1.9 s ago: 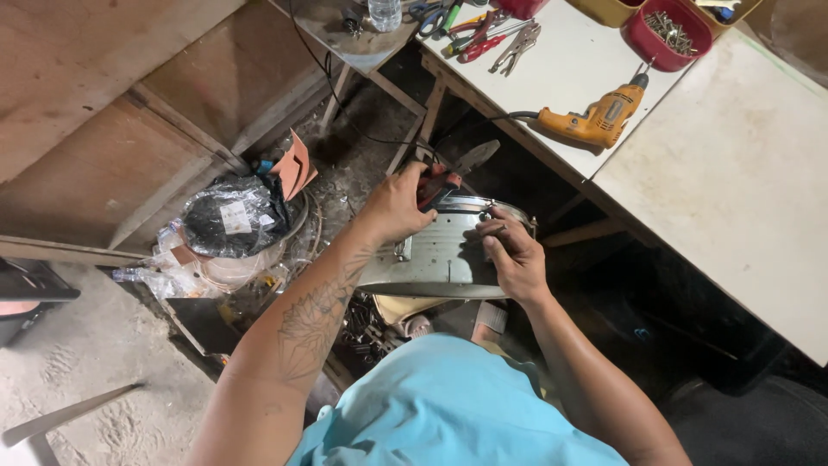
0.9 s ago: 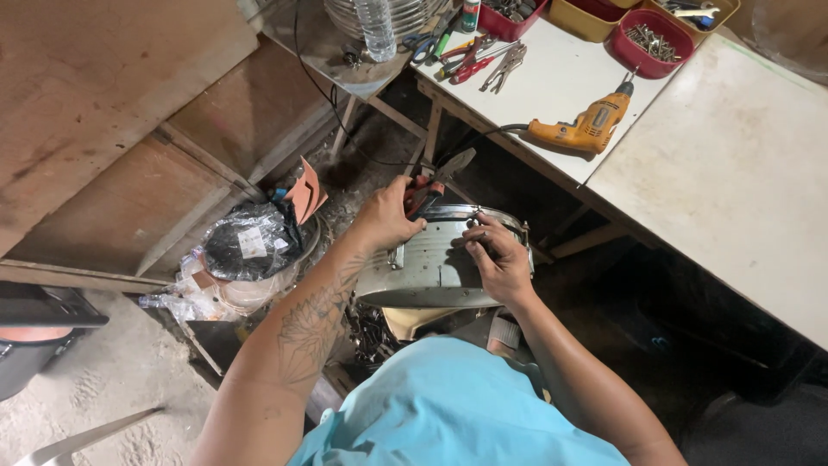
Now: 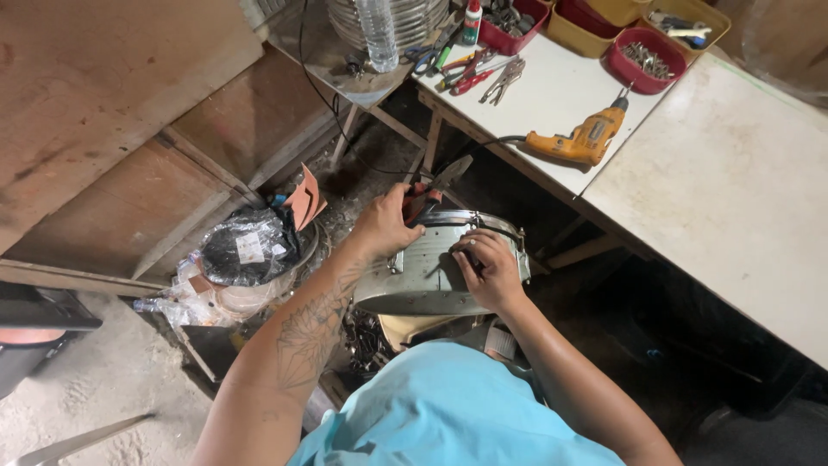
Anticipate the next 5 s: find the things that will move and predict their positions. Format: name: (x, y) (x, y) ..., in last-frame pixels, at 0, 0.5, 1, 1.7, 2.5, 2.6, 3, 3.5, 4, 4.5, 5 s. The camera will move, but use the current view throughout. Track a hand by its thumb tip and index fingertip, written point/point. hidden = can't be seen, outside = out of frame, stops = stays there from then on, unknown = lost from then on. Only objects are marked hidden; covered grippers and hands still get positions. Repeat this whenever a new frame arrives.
red and black handled pliers: (428, 193) (418, 213) (426, 243) (424, 243) (401, 198) (397, 210) (383, 233) (383, 236) (390, 235) stops
long metal tension rod: (455, 254) (435, 256) hidden hidden (434, 253) (443, 245) (493, 214) (501, 209) (464, 213) (427, 217) hidden
left hand: (424, 232)/(411, 191) (408, 255)/(401, 204) (404, 288)/(419, 234) (405, 284)/(427, 243) (386, 246)/(381, 189) (392, 253)/(367, 198) (391, 274)/(359, 235) (392, 277)/(361, 238) stops
right hand: (456, 251)/(455, 250) (450, 244)/(453, 246) (448, 245)/(452, 245) (448, 244)/(450, 243) (451, 244)/(454, 245) (458, 237)/(457, 242) (477, 226)/(468, 222) (485, 217)/(477, 215) (436, 237)/(438, 233) (424, 237)/(424, 226) (423, 238)/(424, 233)

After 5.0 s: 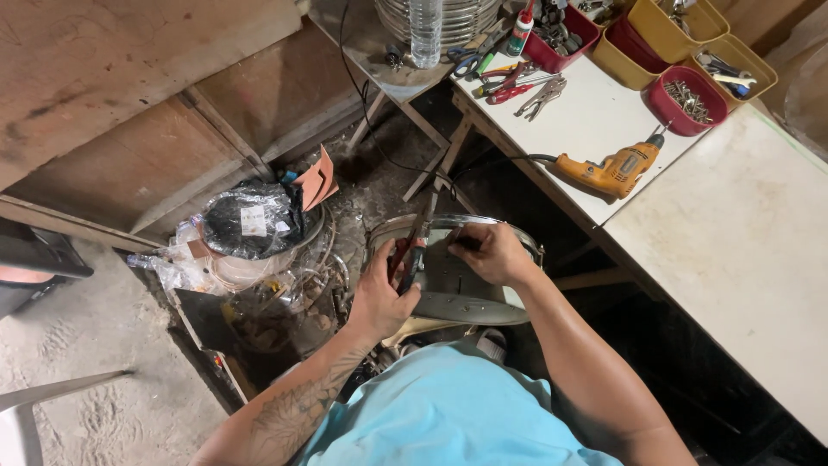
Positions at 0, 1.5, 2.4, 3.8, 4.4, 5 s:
metal snare drum: (453, 272) (459, 276) (464, 276) (453, 272) (470, 263) (790, 284)
red and black handled pliers: (415, 243) (428, 257) (443, 250) (356, 291) (360, 255) (619, 208)
long metal tension rod: hidden hidden hidden (521, 191) (561, 205) outside
left hand: (415, 285)/(391, 238) (413, 305)/(428, 260) (422, 290)/(430, 252) (368, 291)/(362, 291) (375, 266)/(376, 252) (632, 267)/(635, 212)
right hand: (451, 249)/(452, 244) (445, 261)/(452, 258) (447, 263)/(451, 259) (507, 201)/(505, 200) (546, 213)/(543, 212) outside

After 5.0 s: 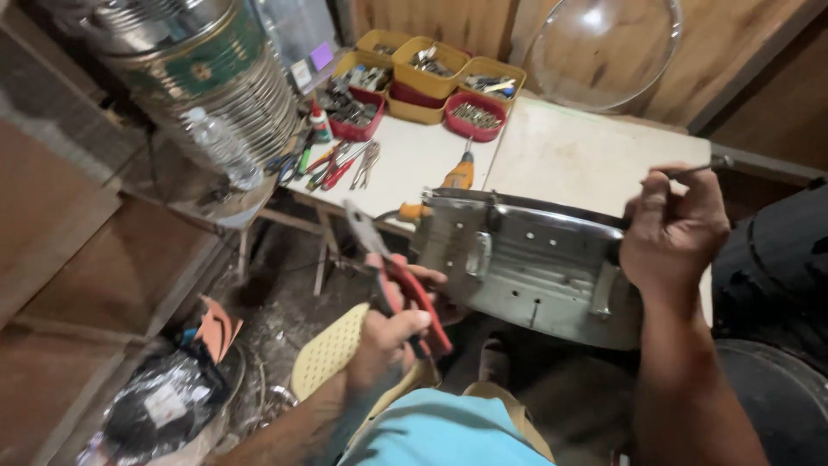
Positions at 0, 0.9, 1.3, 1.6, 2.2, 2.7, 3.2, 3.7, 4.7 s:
metal snare drum: (533, 269) (694, 133) (703, 133) (698, 136) (662, 146) (657, 178) (652, 178) (651, 171) (665, 159)
red and black handled pliers: (392, 272) (558, 159) (559, 159) (557, 161) (546, 161) (494, 199) (501, 218) (515, 200) (514, 203)
long metal tension rod: (699, 168) (817, 71) (812, 75) (807, 81) (775, 87) (788, 90) (799, 94) (780, 90) (772, 90)
left hand: (423, 317)/(411, 265) (616, 163)/(612, 148) (616, 163)/(614, 147) (615, 166)/(612, 151) (591, 170)/(586, 153) (504, 207)/(494, 190) (501, 233)/(496, 207) (544, 203)/(534, 182) (609, 195)/(621, 148)
right hand: (661, 174)/(657, 175) (789, 77)/(785, 83) (789, 78)/(784, 83) (783, 85)/(780, 88) (755, 93)/(748, 95) (769, 103)/(764, 110) (767, 101)/(763, 111) (755, 101)/(750, 108) (749, 101)/(747, 109)

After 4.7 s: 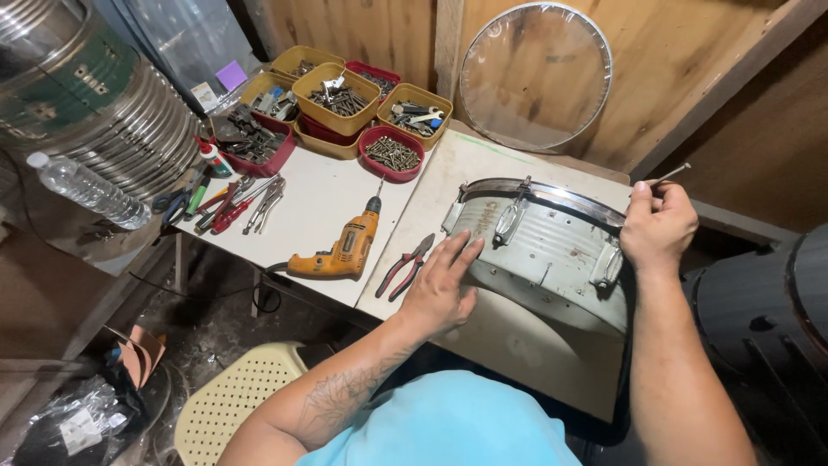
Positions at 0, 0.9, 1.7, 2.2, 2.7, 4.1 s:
left hand: (473, 288)/(481, 239) (470, 291)/(480, 239) (675, 201)/(667, 183) (482, 186)/(487, 188) (397, 260)/(398, 259) (445, 324)/(438, 312)
right hand: (644, 184)/(644, 193) (645, 185)/(647, 194) (639, 183)/(642, 182) (653, 193)/(647, 199) (629, 197)/(634, 199) (569, 256)/(598, 192)

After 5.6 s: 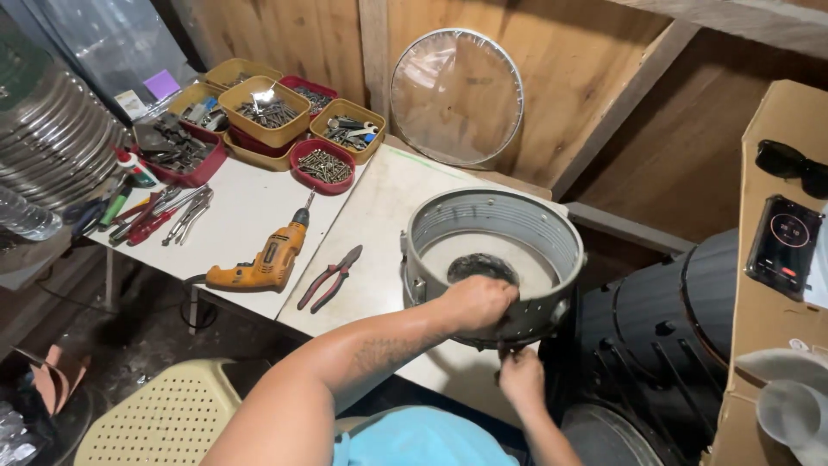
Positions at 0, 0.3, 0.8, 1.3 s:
metal snare drum: (492, 265) (502, 256) (487, 242) (484, 245)
left hand: (502, 309)/(503, 303) (484, 315)/(486, 306) (444, 291)/(448, 289) (335, 215)/(337, 202)
right hand: (503, 345)/(506, 359) (471, 332)/(473, 349) (432, 341)/(433, 352) (404, 330)/(420, 325)

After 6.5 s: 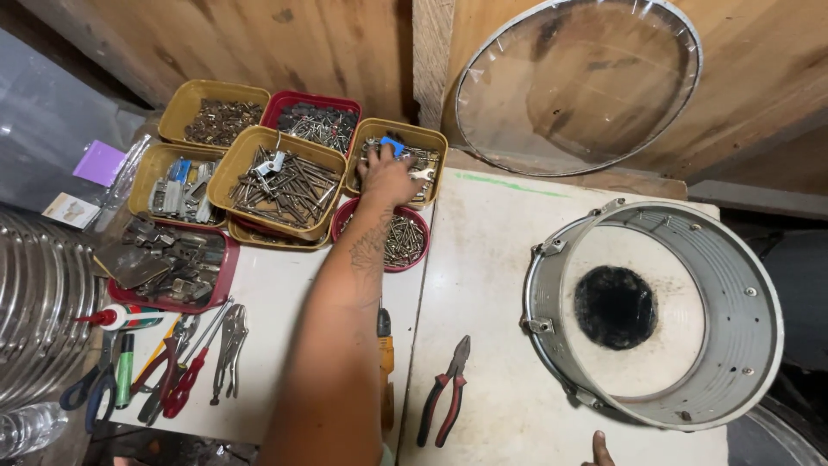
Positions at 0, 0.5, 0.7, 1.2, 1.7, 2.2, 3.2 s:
yellow tub of wrenches and drum keys: (399, 160) (399, 160) (399, 158) (467, 219) (473, 261) stops
small red bowl of screws: (386, 237) (386, 237) (386, 237) (386, 237) (385, 240) (398, 179) (404, 169)
orange electric drill: (386, 369) (386, 369) (386, 369) (386, 369) (386, 369) (365, 372) (321, 378)
left hand: (425, 178)/(414, 161) (427, 187)/(412, 177) (443, 205)/(433, 198) (458, 272)/(462, 274) (378, 252)/(366, 246) (395, 202)/(390, 199) (383, 361)/(386, 329)

